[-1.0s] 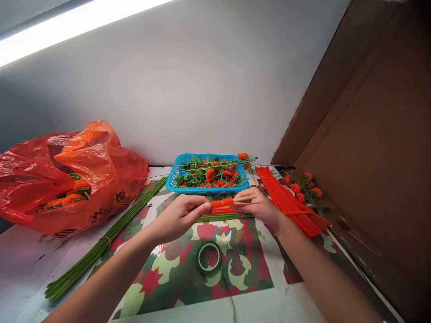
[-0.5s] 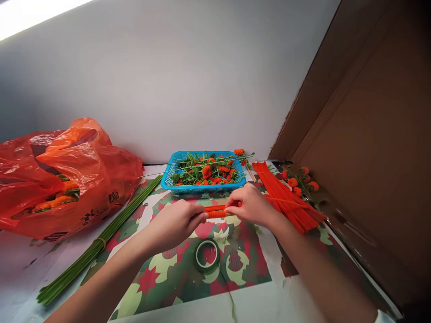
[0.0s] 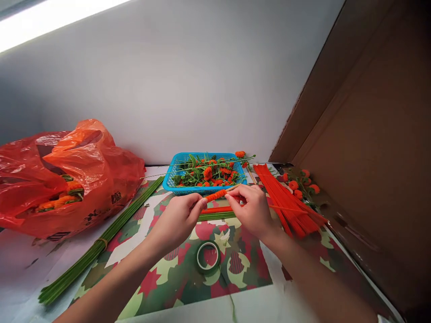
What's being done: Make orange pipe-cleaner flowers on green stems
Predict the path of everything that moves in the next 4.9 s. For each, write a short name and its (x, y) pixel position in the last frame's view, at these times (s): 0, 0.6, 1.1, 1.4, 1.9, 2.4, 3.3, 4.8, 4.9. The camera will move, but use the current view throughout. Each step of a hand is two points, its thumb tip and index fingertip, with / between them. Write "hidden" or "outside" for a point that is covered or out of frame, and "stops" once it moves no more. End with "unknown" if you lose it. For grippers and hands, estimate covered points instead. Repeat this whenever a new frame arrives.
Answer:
orange pipe cleaner coil: (215, 196) (220, 203) (217, 203) (225, 197) (224, 198) (222, 195) (223, 198) (222, 210) (221, 207)
thin wooden stick: (228, 190) (237, 199) (229, 201) (239, 186) (238, 188) (235, 184) (236, 187) hidden hidden
left hand: (207, 199)/(199, 216) (207, 205)/(196, 223) (208, 207)/(196, 222) (217, 205)/(211, 222) (216, 208)/(214, 220) (212, 207)/(213, 218) (214, 203)/(216, 203) (218, 211)/(216, 217) (218, 209)/(218, 216)
right hand: (229, 195)/(228, 202) (235, 203)/(236, 207) (232, 197)/(232, 206) (240, 188)/(235, 193) (235, 186)/(242, 194) (234, 186)/(234, 192) (233, 189)/(232, 196) (229, 203)/(231, 211) (228, 202)/(231, 209)

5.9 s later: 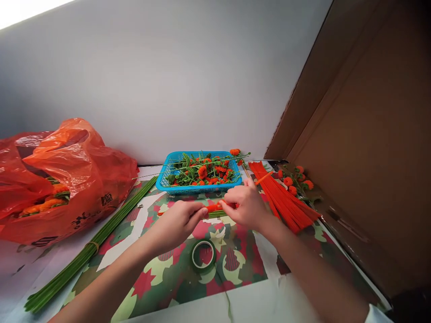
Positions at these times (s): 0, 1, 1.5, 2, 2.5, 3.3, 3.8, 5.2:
orange pipe cleaner coil: (213, 207) (210, 223) (208, 200) (209, 198) (210, 213) (209, 204) (208, 193) (210, 190)
thin wooden stick: (222, 205) (222, 225) (223, 209) (225, 194) (223, 213) (222, 203) (221, 187) (222, 184)
left hand: (208, 210)/(199, 227) (204, 221)/(194, 237) (199, 201)/(192, 212) (199, 201)/(194, 216) (203, 215)/(192, 227) (202, 205)/(191, 219) (201, 197)/(197, 209) (201, 195)/(196, 210)
right hand: (222, 200)/(236, 211) (216, 221)/(231, 224) (215, 203)/(224, 211) (219, 201)/(226, 213) (219, 210)/(218, 211) (220, 197)/(218, 200) (219, 195)/(213, 191) (222, 194)/(224, 201)

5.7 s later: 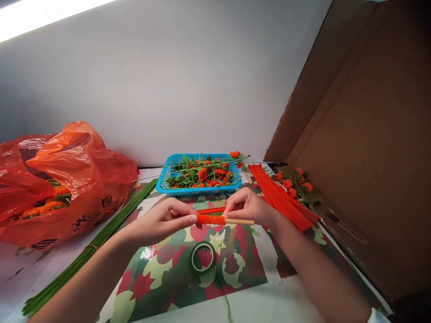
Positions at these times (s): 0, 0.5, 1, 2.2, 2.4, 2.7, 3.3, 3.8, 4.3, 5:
orange pipe cleaner coil: (211, 220) (208, 212) (206, 202) (211, 214) (211, 209) (213, 208) (212, 197) (214, 202) (214, 213) (215, 202)
thin wooden stick: (228, 221) (222, 211) (221, 201) (227, 215) (226, 206) (228, 205) (228, 187) (229, 195) (229, 212) (228, 195)
left hand: (198, 218)/(192, 233) (198, 212)/(179, 224) (195, 204)/(185, 218) (200, 216)/(183, 229) (200, 210)/(187, 224) (204, 210)/(192, 225) (206, 197)/(195, 215) (203, 199)/(188, 218) (205, 213)/(185, 225) (207, 201)/(191, 218)
right hand: (223, 219)/(224, 221) (219, 206)/(219, 210) (221, 200)/(221, 207) (222, 211)/(228, 216) (222, 199)/(223, 204) (225, 195)/(225, 199) (226, 192)/(227, 196) (225, 203)/(224, 208) (225, 208)/(227, 210) (228, 191)/(228, 196)

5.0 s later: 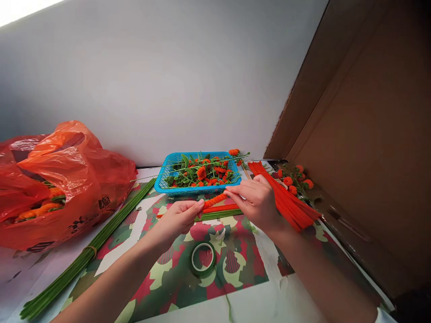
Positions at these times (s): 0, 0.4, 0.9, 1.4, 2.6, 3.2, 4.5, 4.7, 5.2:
orange pipe cleaner coil: (214, 201) (213, 196) (216, 202) (213, 212) (216, 214) (213, 196) (216, 214) (218, 201) (214, 192)
thin wooden stick: (228, 194) (229, 186) (232, 195) (227, 211) (232, 215) (230, 184) (231, 214) (233, 197) (230, 182)
left hand: (206, 200)/(190, 218) (204, 197)/(196, 216) (204, 201)/(194, 220) (203, 214)/(183, 224) (204, 215)/(184, 226) (204, 198)/(195, 215) (205, 215)/(186, 226) (205, 204)/(188, 219) (201, 199)/(190, 219)
right hand: (227, 190)/(227, 195) (227, 194)/(224, 196) (229, 204)/(233, 205) (225, 206)/(227, 209) (229, 213)/(231, 213) (227, 189)/(228, 194) (231, 211)/(230, 216) (232, 194)/(232, 199) (229, 186)/(227, 189)

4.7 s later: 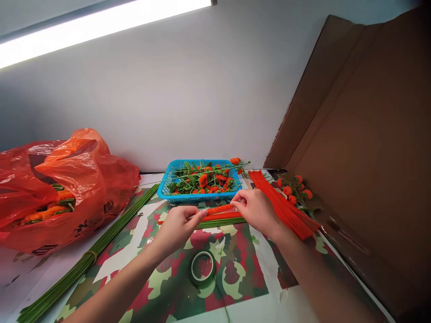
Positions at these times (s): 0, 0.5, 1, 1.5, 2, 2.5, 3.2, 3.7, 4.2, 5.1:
orange pipe cleaner coil: (219, 209) (216, 199) (217, 200) (218, 201) (219, 209) (217, 219) (216, 217) (218, 225) (215, 220) (212, 196)
thin wooden stick: (234, 205) (231, 190) (234, 188) (235, 190) (235, 204) (236, 213) (233, 215) (238, 225) (227, 220) (213, 197)
left hand: (207, 211)/(190, 226) (203, 206)/(192, 225) (203, 208)/(195, 229) (205, 204)/(188, 222) (205, 212)/(191, 229) (213, 222)/(197, 237) (209, 219)/(198, 229) (205, 229)/(196, 230) (205, 218)/(189, 233) (179, 189)/(182, 176)
right hand: (233, 202)/(233, 207) (231, 194)/(229, 197) (233, 192)/(241, 194) (232, 196)/(236, 189) (232, 212)/(234, 205) (229, 220)/(227, 225) (228, 220)/(225, 217) (237, 206)/(233, 223) (226, 226)/(236, 236) (223, 207)/(222, 219)

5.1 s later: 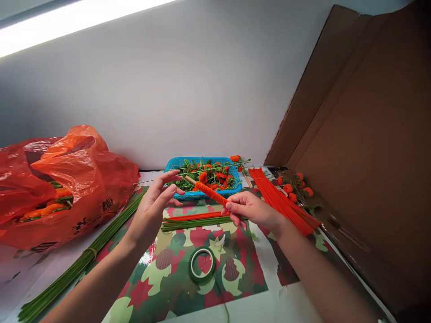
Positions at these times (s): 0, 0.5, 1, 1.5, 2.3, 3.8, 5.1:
orange pipe cleaner coil: (211, 194) (203, 205) (205, 212) (203, 214) (206, 211) (179, 194) (163, 182)
thin wooden stick: (213, 195) (206, 208) (207, 214) (204, 216) (204, 208) (217, 202) (203, 206)
left hand: (178, 186)/(181, 173) (189, 193)/(193, 189) (188, 197)/(194, 194) (194, 201)/(194, 209) (200, 201)/(201, 208) (192, 197)/(190, 193) (177, 187)/(175, 181)
right hand: (223, 205)/(222, 217) (218, 216)/(213, 233) (224, 223)/(218, 244) (213, 223)/(210, 237) (212, 214)/(210, 229) (230, 203)/(240, 215) (218, 208)/(212, 212)

